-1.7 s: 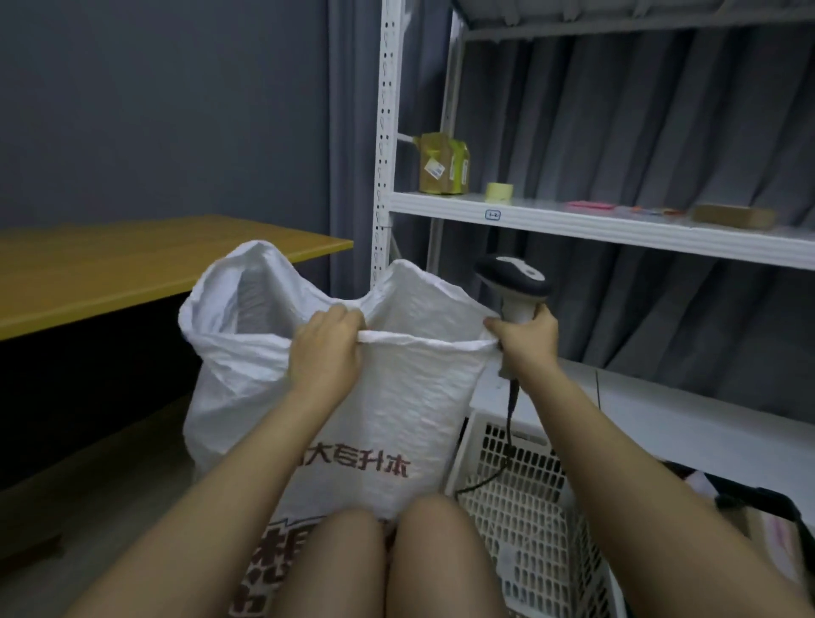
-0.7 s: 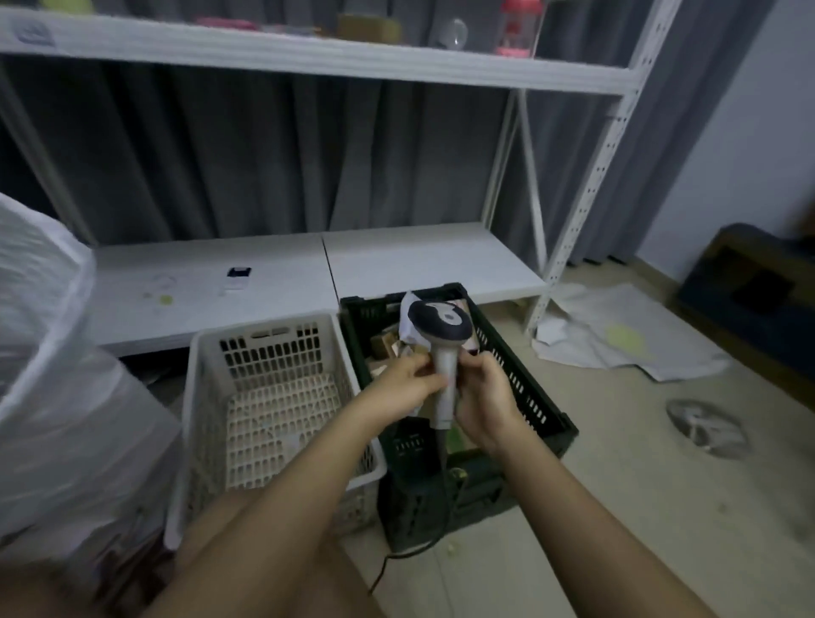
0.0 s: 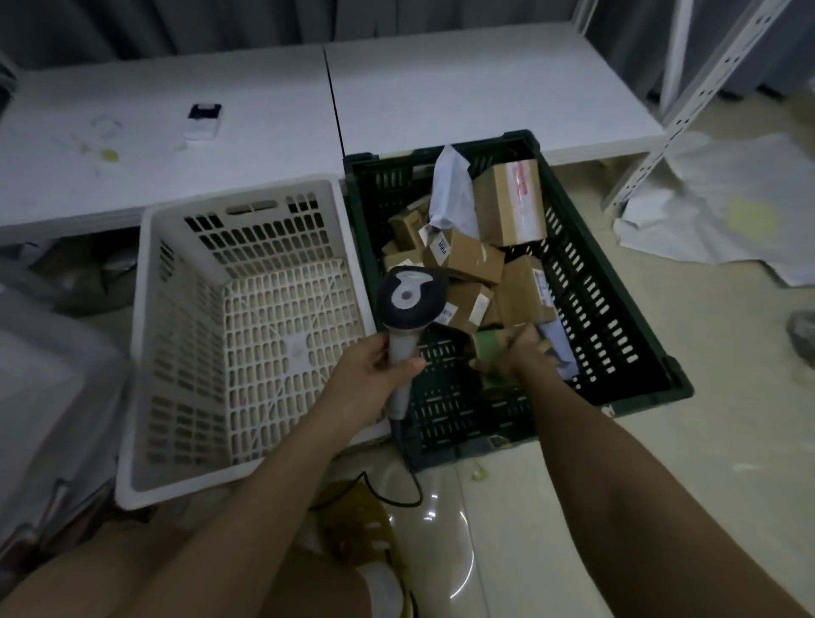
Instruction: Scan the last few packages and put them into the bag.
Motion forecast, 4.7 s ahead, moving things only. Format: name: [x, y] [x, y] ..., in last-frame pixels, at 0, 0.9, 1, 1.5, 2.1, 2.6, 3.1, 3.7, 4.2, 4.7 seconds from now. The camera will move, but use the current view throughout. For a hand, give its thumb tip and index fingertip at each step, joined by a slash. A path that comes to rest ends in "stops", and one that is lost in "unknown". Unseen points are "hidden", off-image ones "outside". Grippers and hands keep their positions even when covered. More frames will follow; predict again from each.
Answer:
handheld barcode scanner: [409, 316] [255, 372] [205, 400] [201, 417] [266, 375] [251, 382] [228, 365] [218, 380] [246, 400] [204, 385]
cardboard box with green tape: [499, 356] [415, 363] [363, 429] [352, 438] [361, 416] [361, 403] [366, 345] [366, 371] [364, 379] [348, 393]
left hand: [419, 358]/[416, 336] [299, 427]/[292, 400] [256, 457]/[246, 425] [238, 475]/[233, 437] [293, 414]/[293, 393] [280, 415]/[287, 401] [260, 410]/[269, 383] [250, 404]/[236, 361] [274, 437]/[272, 409] [240, 420]/[228, 380]
right hand: [470, 362]/[533, 324] [414, 405]/[538, 271] [380, 473]/[476, 338] [387, 513]/[428, 382] [412, 374]/[442, 387] [354, 323]/[377, 343] [396, 326]/[456, 244] [390, 338]/[448, 253] [382, 344]/[446, 251] [360, 347]/[439, 247]

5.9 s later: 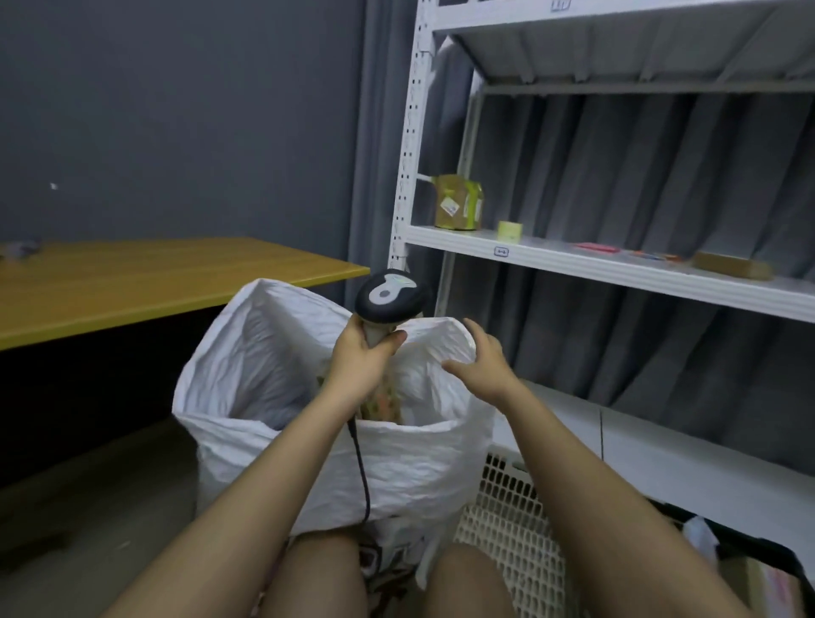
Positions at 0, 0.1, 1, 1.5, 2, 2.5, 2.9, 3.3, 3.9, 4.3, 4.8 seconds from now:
handheld barcode scanner: [387, 307] [404, 314] [654, 502] [604, 532] [582, 543] [601, 534] [604, 570] [597, 573] [592, 562] [625, 526] [640, 537]
cardboard box with red-and-white tape, marked 1-2: [647, 591] [647, 591] [647, 591] [644, 589] [663, 615] [684, 605] outside outside [651, 608] [692, 565] [700, 559]
left hand: [405, 332]/[388, 310] [421, 336]/[401, 312] [669, 525]/[648, 496] [617, 549]/[604, 531] [594, 558]/[584, 546] [617, 554]/[606, 538] [620, 593]/[604, 573] [613, 595]/[603, 579] [608, 576]/[598, 560] [638, 549]/[630, 525] [658, 566]/[644, 537]
right hand: [442, 359]/[466, 318] [461, 362]/[476, 324] outside/[733, 617] [642, 600]/[656, 602] outside outside/[720, 613] outside outside [679, 595]/[689, 601] [714, 568]/[752, 554] [717, 559]/[760, 544]

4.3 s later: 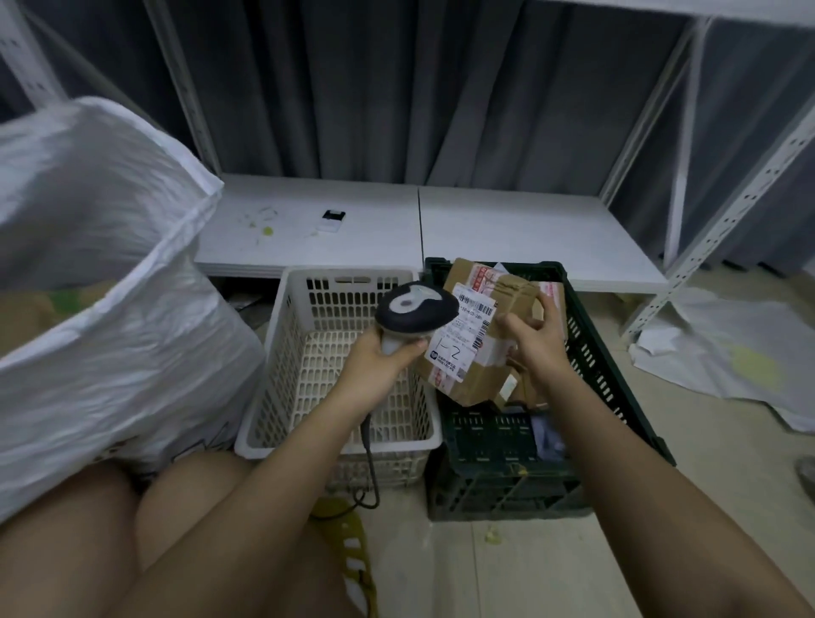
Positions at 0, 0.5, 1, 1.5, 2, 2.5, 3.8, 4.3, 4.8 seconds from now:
handheld barcode scanner: [413, 320] [423, 330] [388, 278] outside outside [340, 152] [413, 333] [402, 359] [415, 396]
cardboard box with red-and-white tape, marked 1-2: [476, 333] [479, 335] [472, 289] hidden outside hidden hidden hidden hidden
small cardboard box with red sticker: [503, 341] [503, 341] [503, 341] hidden hidden hidden [484, 342] [472, 384] [468, 401]
left hand: [426, 339]/[418, 317] [441, 355]/[428, 327] [409, 304]/[391, 272] [12, 127]/outside outside [365, 183]/[338, 146] [424, 344]/[416, 333] [417, 369]/[405, 355] [428, 409]/[420, 394]
right hand: [499, 318]/[530, 289] [500, 313]/[535, 280] [495, 273]/[545, 233] [251, 19]/outside [33, 210]/[37, 132] [452, 276]/[445, 258] [477, 352]/[497, 329] [471, 421]/[488, 375] [450, 427]/[474, 431]

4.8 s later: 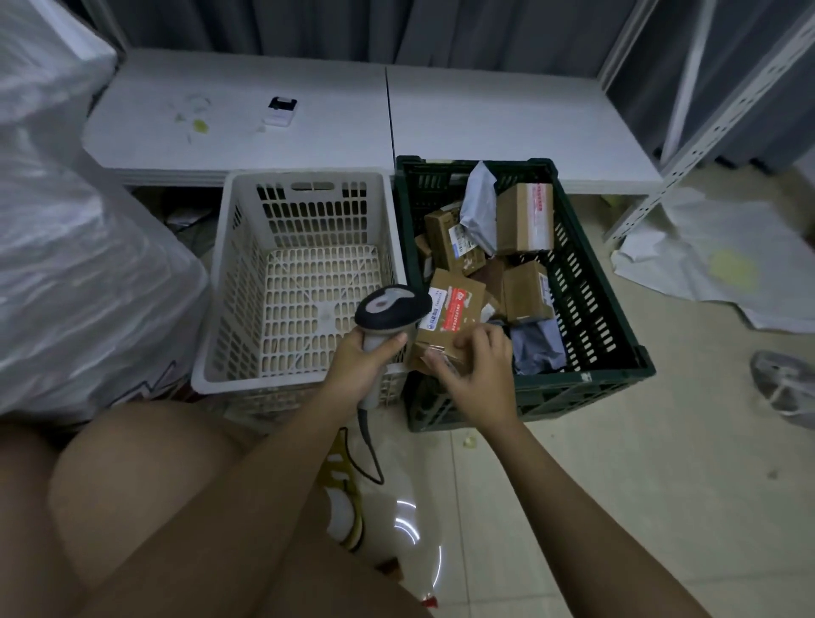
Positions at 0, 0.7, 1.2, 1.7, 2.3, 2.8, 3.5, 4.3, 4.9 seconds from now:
handheld barcode scanner: [388, 319] [360, 313] [343, 310] [346, 311] [358, 317] [358, 316] [381, 325] [377, 324] [155, 50]
small cardboard box with red sticker: [448, 321] [437, 298] [420, 336] [433, 319] [423, 335] [423, 334] [452, 300] [450, 296] [335, 84]
left hand: [404, 333]/[394, 316] [378, 324]/[371, 311] [364, 318]/[355, 308] [366, 320]/[357, 308] [374, 328]/[364, 312] [375, 327]/[364, 313] [392, 343]/[385, 320] [388, 344]/[380, 321] [174, 111]/[144, 55]
right hand: [429, 350]/[455, 353] [445, 289]/[478, 274] [435, 338]/[451, 293] [450, 367]/[468, 310] [439, 384]/[442, 343] [425, 348]/[449, 329] [462, 320]/[493, 292] [461, 318]/[492, 288] [355, 130]/[419, 70]

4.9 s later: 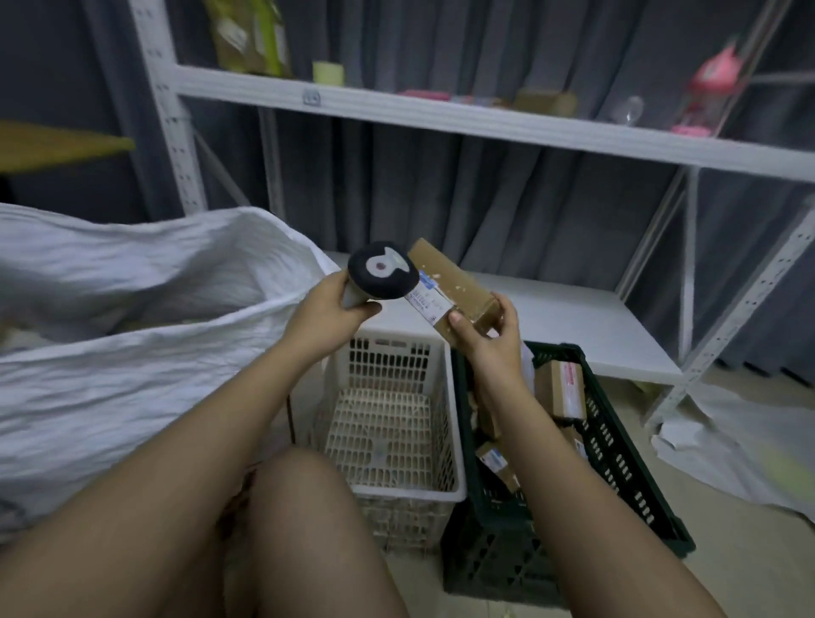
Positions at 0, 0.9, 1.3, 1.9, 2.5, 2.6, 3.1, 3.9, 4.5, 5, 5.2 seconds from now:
handheld barcode scanner: [379, 278] [74, 217] [403, 253] [486, 364] [452, 368] [451, 367] [455, 381] [419, 435] [408, 414] [455, 402] [460, 416]
white plastic mailer: [526, 363] [526, 363] [526, 363] [526, 363] [514, 354] [516, 354] [522, 381] [468, 465] [480, 440] [508, 409] [512, 410]
left hand: [380, 300]/[373, 278] [110, 250]/[72, 219] [418, 276]/[403, 253] [499, 377]/[485, 358] [461, 376]/[454, 371] [460, 377]/[453, 366] [467, 394]/[457, 376] [429, 448]/[420, 435] [420, 425]/[410, 410] [461, 420]/[454, 399] [468, 434]/[460, 411]
right hand: [454, 314]/[487, 291] [247, 271]/[247, 239] [474, 334]/[469, 320] [536, 418]/[535, 417] [500, 376]/[521, 372] [509, 378]/[523, 376] [553, 402]/[557, 397] [498, 471]/[510, 439] [495, 434]/[497, 431] [505, 440]/[516, 430] [508, 441]/[519, 431]

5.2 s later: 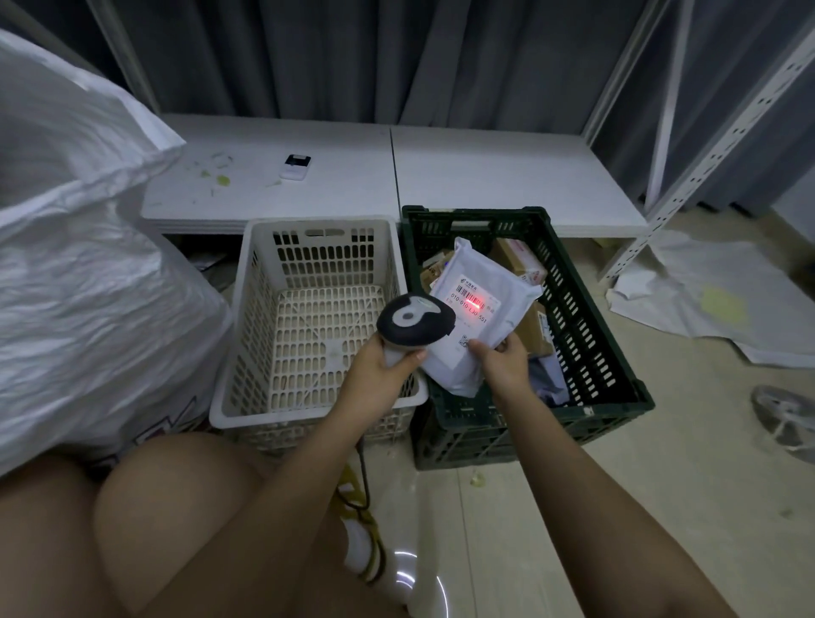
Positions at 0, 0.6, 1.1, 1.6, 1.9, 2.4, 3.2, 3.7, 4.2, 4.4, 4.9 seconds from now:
handheld barcode scanner: [413, 329] [421, 332] [317, 180] hidden hidden outside [421, 271] [394, 271] [375, 270] [372, 269] [364, 307]
white plastic mailer: [476, 313] [479, 314] [442, 218] hidden hidden hidden hidden hidden hidden hidden hidden
flat worn cardboard box: [434, 269] [434, 269] [434, 269] [434, 269] [434, 269] [434, 269] [434, 269] [438, 269] [451, 270] [465, 269] [440, 365]
left hand: [424, 351]/[412, 323] [429, 356]/[420, 326] [338, 218]/[312, 177] unknown
right hand: [472, 343]/[485, 328] [470, 343]/[483, 328] [441, 258]/[457, 232] outside outside [244, 160]/[230, 138] [456, 310]/[459, 299] [418, 283]/[443, 250] [429, 275]/[471, 257] [457, 257]/[503, 243] [396, 341]/[444, 271]

